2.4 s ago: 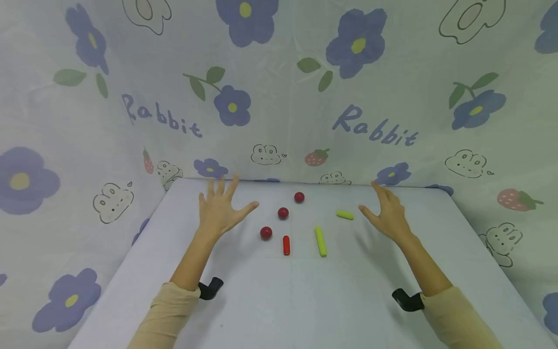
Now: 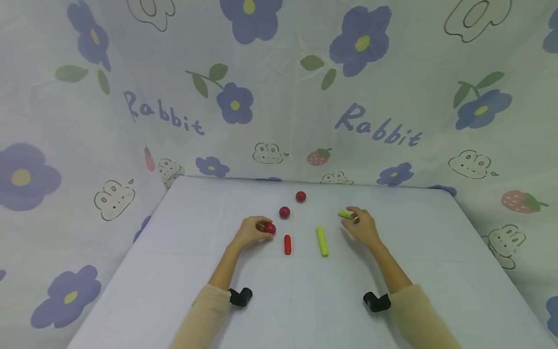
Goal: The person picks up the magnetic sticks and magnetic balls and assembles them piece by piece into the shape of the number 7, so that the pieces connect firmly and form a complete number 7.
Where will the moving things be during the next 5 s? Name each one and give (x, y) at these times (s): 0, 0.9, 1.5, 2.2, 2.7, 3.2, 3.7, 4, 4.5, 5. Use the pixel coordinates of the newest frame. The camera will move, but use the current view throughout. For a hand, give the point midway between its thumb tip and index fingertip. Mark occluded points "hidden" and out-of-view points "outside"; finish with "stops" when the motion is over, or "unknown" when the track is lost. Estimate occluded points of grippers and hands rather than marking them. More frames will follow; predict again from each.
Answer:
red magnetic ball: (269, 229) (271, 230) (272, 230) (271, 230) (272, 230) (273, 229) (285, 228) (294, 230) (300, 226) (301, 220)
long yellow magnetic stick: (323, 241) (322, 242) (326, 253) (327, 271) stops
left hand: (266, 232) (268, 233) (268, 232) (268, 232) (268, 233) (270, 231) (282, 230) (291, 233) (297, 228) (298, 222)
right hand: (341, 217) (320, 237) (321, 254) (322, 269) (313, 240) (331, 215) (348, 213) (347, 216) stops

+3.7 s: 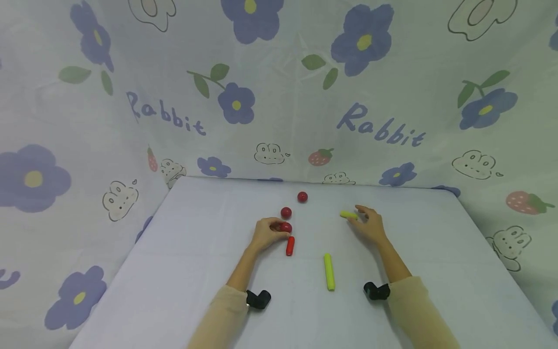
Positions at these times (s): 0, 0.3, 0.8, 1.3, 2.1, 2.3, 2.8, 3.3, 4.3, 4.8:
red magnetic ball: (286, 229) (295, 231) (301, 227) (302, 221) stops
short yellow magnetic stick: (349, 215) (349, 215) (349, 216) (349, 216) (337, 220) (335, 222) (329, 223) (325, 222) (321, 223) (320, 223)
left hand: (283, 230) (292, 234) (298, 229) (299, 223) stops
right hand: (350, 214) (349, 217) (347, 218) (346, 218) (332, 223) (330, 225) (325, 226) (322, 226) (317, 226) (315, 226)

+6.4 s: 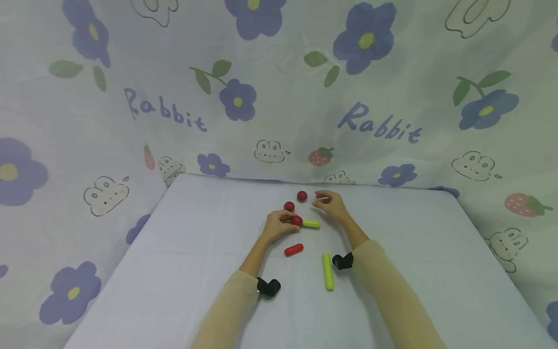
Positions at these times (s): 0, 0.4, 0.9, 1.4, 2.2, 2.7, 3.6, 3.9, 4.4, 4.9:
red magnetic ball: (302, 196) (302, 196) (302, 196) (308, 199) (331, 215) (330, 222) stops
right hand: (310, 198) (302, 192) (295, 196) (302, 198) (327, 216) (326, 224) stops

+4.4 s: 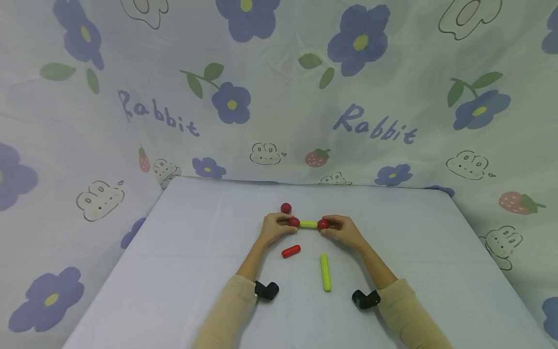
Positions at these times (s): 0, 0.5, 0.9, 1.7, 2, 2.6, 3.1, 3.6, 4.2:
right hand: (318, 227) (321, 226) (329, 231) (332, 247) (333, 239) (330, 239) (324, 223) (320, 224) (328, 235)

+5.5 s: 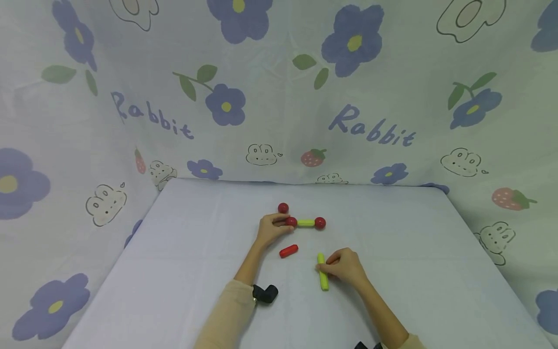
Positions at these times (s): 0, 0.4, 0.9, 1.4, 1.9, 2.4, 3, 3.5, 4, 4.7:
long yellow magnetic stick: (323, 271) (324, 272) (327, 260) (325, 242) (320, 239) stops
right hand: (318, 270) (318, 272) (323, 259) (322, 241) (317, 237) stops

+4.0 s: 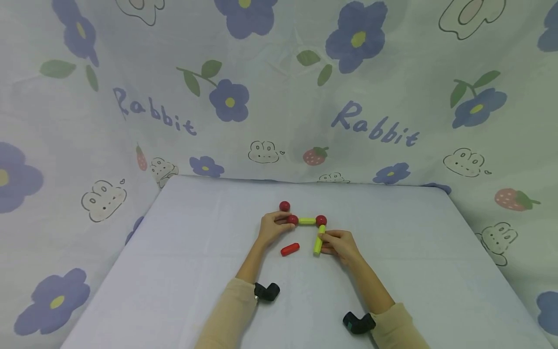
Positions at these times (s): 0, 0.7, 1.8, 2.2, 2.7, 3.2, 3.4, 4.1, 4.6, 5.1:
left hand: (286, 222) (286, 222) (286, 222) (286, 221) (283, 220) (276, 236) (278, 243) (289, 252) (292, 244) (295, 248)

